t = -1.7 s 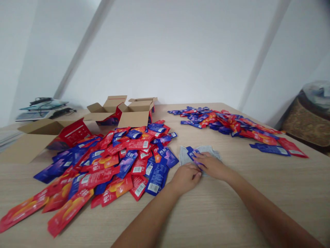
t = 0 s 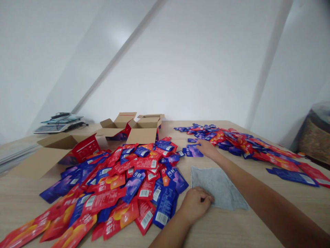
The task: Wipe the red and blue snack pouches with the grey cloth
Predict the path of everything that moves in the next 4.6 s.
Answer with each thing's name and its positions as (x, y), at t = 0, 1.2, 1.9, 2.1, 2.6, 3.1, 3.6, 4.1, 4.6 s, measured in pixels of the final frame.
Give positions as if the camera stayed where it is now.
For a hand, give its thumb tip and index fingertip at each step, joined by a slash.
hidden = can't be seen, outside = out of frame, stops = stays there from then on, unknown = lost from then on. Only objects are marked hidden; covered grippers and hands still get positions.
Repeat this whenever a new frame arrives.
grey cloth: (218, 187) (218, 186) (212, 186) (218, 186) (212, 186) (210, 187) (219, 189) (217, 189) (217, 183)
blue snack pouch: (193, 151) (115, 235) stops
blue snack pouch: hidden (207, 151) (209, 185) (207, 183) (220, 182) (216, 176) (223, 182) (202, 171) (198, 161)
left hand: (208, 199)/(216, 203) (209, 198)/(217, 203) (202, 195)/(202, 185) (205, 195)/(202, 185) (208, 198)/(202, 184) (208, 198)/(201, 184) (208, 199)/(207, 187) (206, 199)/(209, 190) (207, 203)/(214, 197)
right hand: (194, 146)/(194, 146) (213, 152)/(207, 150) (209, 179)/(214, 183) (206, 182)/(210, 179) (217, 171)/(221, 174) (217, 181)/(219, 175) (227, 175)/(223, 178) (217, 175)/(211, 168) (201, 171)/(198, 166)

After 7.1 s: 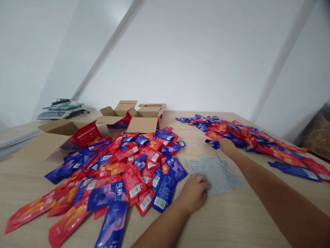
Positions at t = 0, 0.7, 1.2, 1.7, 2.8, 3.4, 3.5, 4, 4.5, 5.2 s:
grey cloth: (214, 175) (214, 175) (214, 173) (210, 173) (206, 174) (216, 171) (216, 169) (210, 178) (215, 170) (211, 176)
blue snack pouch: (213, 143) (227, 159) (206, 174) (208, 176) (214, 167) (206, 169) (206, 166) (205, 154) (203, 164) (196, 143)
left hand: (204, 193)/(213, 190) (202, 191)/(213, 190) (202, 184)/(198, 170) (203, 184)/(197, 171) (203, 185)/(196, 172) (205, 191)/(214, 190) (204, 189)/(214, 191) (201, 190)/(215, 191) (201, 187)/(213, 190) (197, 189)/(211, 189)
right hand: (222, 143)/(218, 140) (226, 159)/(230, 150) (210, 169)/(208, 162) (212, 170)/(212, 165) (214, 171)/(218, 161) (209, 177)/(205, 170) (209, 177)/(203, 169) (213, 159)/(209, 146) (206, 179)/(201, 171) (201, 139)/(197, 137)

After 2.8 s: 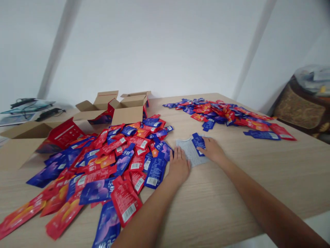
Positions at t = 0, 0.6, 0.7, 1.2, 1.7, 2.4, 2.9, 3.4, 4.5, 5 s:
grey cloth: (192, 152) (199, 147) (200, 146) (195, 154) (199, 146) (196, 152) (198, 150) (198, 151) (192, 152) (194, 151)
blue snack pouch: (199, 144) (192, 147) (192, 145) (190, 134) (189, 143) (181, 126) (145, 132) stops
blue snack pouch: (208, 125) (208, 125) (208, 125) (208, 125) (208, 125) (208, 125) (210, 121) (212, 125) (199, 141) (198, 143)
left hand: (190, 160)/(184, 151) (191, 165)/(199, 163) (190, 164)/(199, 164) (188, 165)/(199, 164) (188, 163)/(198, 163) (185, 165)/(196, 163) (185, 164)/(197, 163) (185, 164)/(196, 163) (187, 162)/(189, 158) (188, 161)/(190, 158)
right hand: (199, 148)/(203, 138) (195, 154)/(191, 148) (195, 153)/(190, 148) (198, 138)/(193, 127) (192, 155)/(188, 150) (186, 122)/(183, 120) (198, 126)/(204, 121) (214, 124)/(214, 126) (198, 143)/(193, 136) (199, 150)/(193, 145)

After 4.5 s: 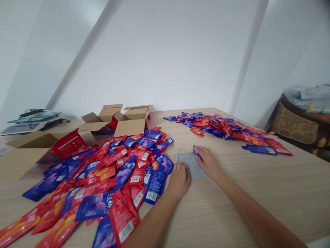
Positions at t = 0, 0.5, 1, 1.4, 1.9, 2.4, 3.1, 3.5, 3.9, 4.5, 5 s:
grey cloth: (192, 165) (194, 164) (193, 167) (193, 165) (199, 166) (194, 162) (191, 165) (198, 159) (194, 167) (192, 168) (203, 166)
blue snack pouch: (198, 154) (197, 156) (198, 159) (195, 155) (200, 153) (195, 167) (194, 152) (185, 160) (186, 150) (154, 137) (143, 175)
left hand: (187, 176)/(189, 172) (188, 175)/(190, 171) (186, 176)/(189, 172) (187, 176)/(190, 172) (185, 175)/(186, 164) (184, 176)/(186, 165) (189, 176)/(188, 168) (188, 176)/(189, 169) (189, 177)/(189, 175) (187, 176)/(188, 174) (185, 172)/(188, 172)
right hand: (198, 156)/(193, 148) (199, 163)/(193, 158) (206, 163)/(194, 157) (194, 163)/(194, 152) (208, 148)/(208, 143) (193, 157)/(195, 150) (197, 157)/(193, 148) (191, 168)/(185, 162) (187, 159)/(184, 154) (162, 128)/(160, 125) (199, 135)/(198, 131)

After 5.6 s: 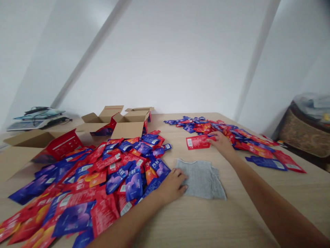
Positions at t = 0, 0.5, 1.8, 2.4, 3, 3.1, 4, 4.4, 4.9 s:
grey cloth: (200, 179) (204, 187) (199, 183) (203, 179) (205, 179) (204, 179) (205, 185) (206, 174) (202, 184)
red snack pouch: (199, 142) (192, 175) (206, 171) (196, 169) (191, 171) (190, 171) (199, 174) (193, 173) (188, 157)
left hand: (187, 188)/(190, 180) (184, 187)/(188, 182) (194, 191)/(188, 177) (194, 191)/(187, 177) (196, 197)/(200, 193) (196, 198)/(201, 195) (194, 198)/(202, 193) (195, 196)/(201, 196) (191, 198)/(201, 196)
right hand: (207, 139)/(208, 134) (199, 163)/(195, 156) (209, 171)/(204, 164) (198, 175)/(194, 168) (195, 178)/(187, 170) (196, 181)/(188, 174) (207, 164)/(202, 166) (201, 186)/(193, 179) (195, 162)/(192, 159)

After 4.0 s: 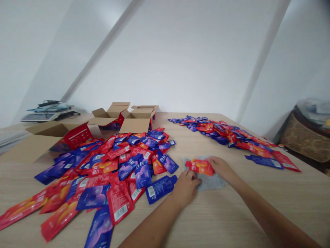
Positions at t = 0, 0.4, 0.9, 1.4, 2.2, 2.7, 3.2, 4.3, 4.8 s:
grey cloth: (206, 176) (207, 167) (203, 175) (201, 175) (206, 172) (206, 172) (206, 172) (204, 173) (200, 170)
red snack pouch: (201, 167) (195, 167) (191, 152) (146, 144) hidden hidden hidden hidden hidden
blue snack pouch: (265, 161) (265, 161) (265, 161) (265, 161) (256, 156) (217, 148) (194, 138) stops
red snack pouch: hidden hidden hidden hidden hidden (250, 152) (242, 149) (195, 140) (191, 144)
left hand: (195, 187)/(203, 183) (196, 186)/(202, 186) (193, 187)/(202, 185) (190, 185)/(201, 185) (189, 182)/(201, 183) (189, 182)/(201, 183) (189, 182)/(201, 183) (185, 180)/(194, 181) (186, 179)/(193, 171)
right hand: (209, 159)/(203, 161) (202, 177)/(195, 172) (197, 157)/(195, 155) (179, 131)/(178, 127) (258, 155)/(267, 152) (217, 148)/(228, 146) (242, 144)/(249, 142) (198, 141)/(203, 138) (197, 144)/(195, 143)

